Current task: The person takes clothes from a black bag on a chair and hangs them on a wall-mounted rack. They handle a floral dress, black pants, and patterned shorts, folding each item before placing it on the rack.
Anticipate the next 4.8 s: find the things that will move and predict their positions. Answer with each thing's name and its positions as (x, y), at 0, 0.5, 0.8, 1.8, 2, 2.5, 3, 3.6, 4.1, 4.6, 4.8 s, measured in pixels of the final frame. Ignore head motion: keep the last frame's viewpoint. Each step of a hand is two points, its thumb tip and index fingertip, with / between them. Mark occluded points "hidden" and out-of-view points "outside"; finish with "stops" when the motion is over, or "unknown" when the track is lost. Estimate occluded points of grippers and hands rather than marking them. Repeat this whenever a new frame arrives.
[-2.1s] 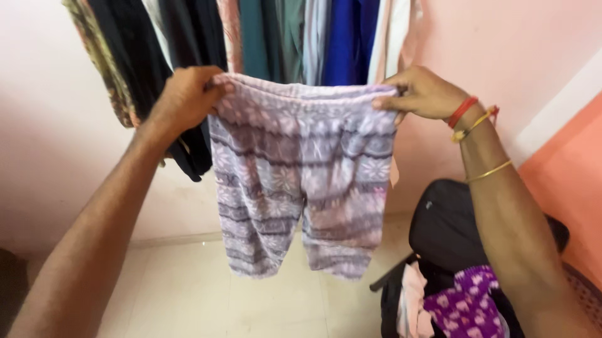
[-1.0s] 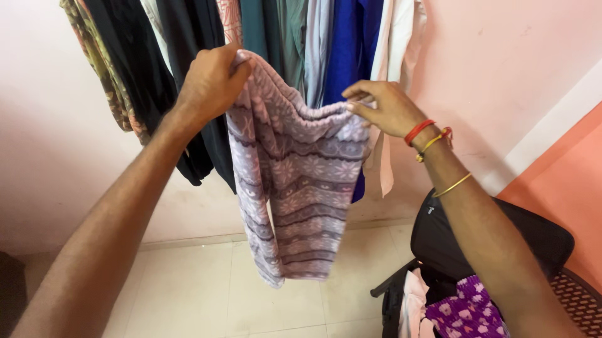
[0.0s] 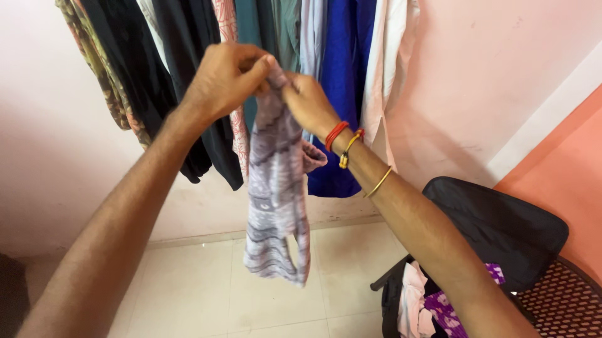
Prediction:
lilac patterned pajama pants: (278, 174) (310, 168) (317, 163) (300, 164) (300, 169) (298, 157) (286, 164) (292, 182) (296, 176) (295, 178) (319, 175)
left hand: (270, 61)/(267, 60) (287, 142)/(288, 119) (264, 172)/(262, 163) (222, 106)/(222, 102) (220, 107)/(227, 95) (210, 89)/(207, 78) (221, 79)/(216, 71) (225, 109)/(223, 103) (229, 115)/(231, 117) (253, 135)/(256, 123) (302, 147)/(301, 132)
right hand: (278, 75)/(282, 93) (300, 66)/(291, 71) (334, 56)/(342, 62) (366, 100)/(367, 101) (363, 93)/(367, 97) (370, 78)/(369, 80) (366, 103)/(362, 106) (356, 105)/(350, 106) (364, 97)/(361, 97) (343, 100)/(332, 96) (329, 96)/(316, 93)

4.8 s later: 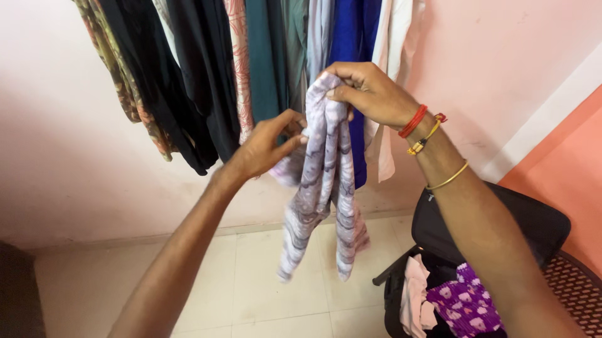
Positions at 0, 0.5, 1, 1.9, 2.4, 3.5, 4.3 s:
lilac patterned pajama pants: (322, 174) (341, 189) (309, 204) (292, 187) (254, 220) (62, 197) (47, 146)
left hand: (305, 145)/(304, 129) (321, 144)/(319, 132) (328, 134)/(321, 124) (262, 114)/(264, 95) (220, 135)/(208, 128) (29, 143)/(23, 131) (12, 83)/(11, 73)
right hand: (333, 93)/(320, 90) (351, 92)/(354, 90) (330, 133)/(334, 118) (289, 117)/(284, 111) (239, 131)/(246, 117) (37, 121)/(42, 105) (27, 70)/(33, 56)

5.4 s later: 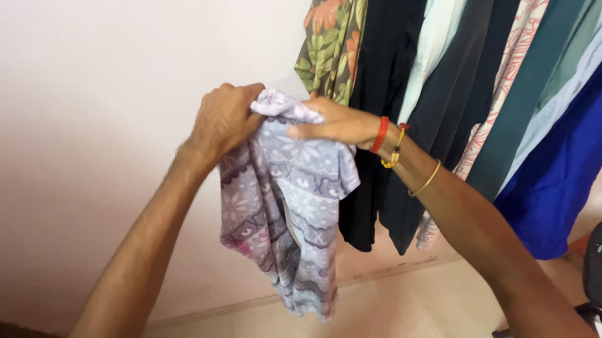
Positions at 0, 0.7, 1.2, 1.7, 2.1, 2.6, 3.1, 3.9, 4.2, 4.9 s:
lilac patterned pajama pants: (287, 192) (303, 154) (284, 64) (286, 45) (291, 62) (275, 93) (283, 110) (282, 110) (295, 116) (289, 112)
left hand: (270, 108)/(264, 102) (289, 18)/(293, 8) outside outside outside outside (290, 33)/outside (263, 62)/(265, 61) (240, 70)/(231, 57) (258, 88)/(242, 67)
right hand: (293, 127)/(280, 116) (337, 5)/outside outside outside outside outside outside (305, 8)/(302, 3) (307, 60)/(332, 27) (312, 72)/(330, 35)

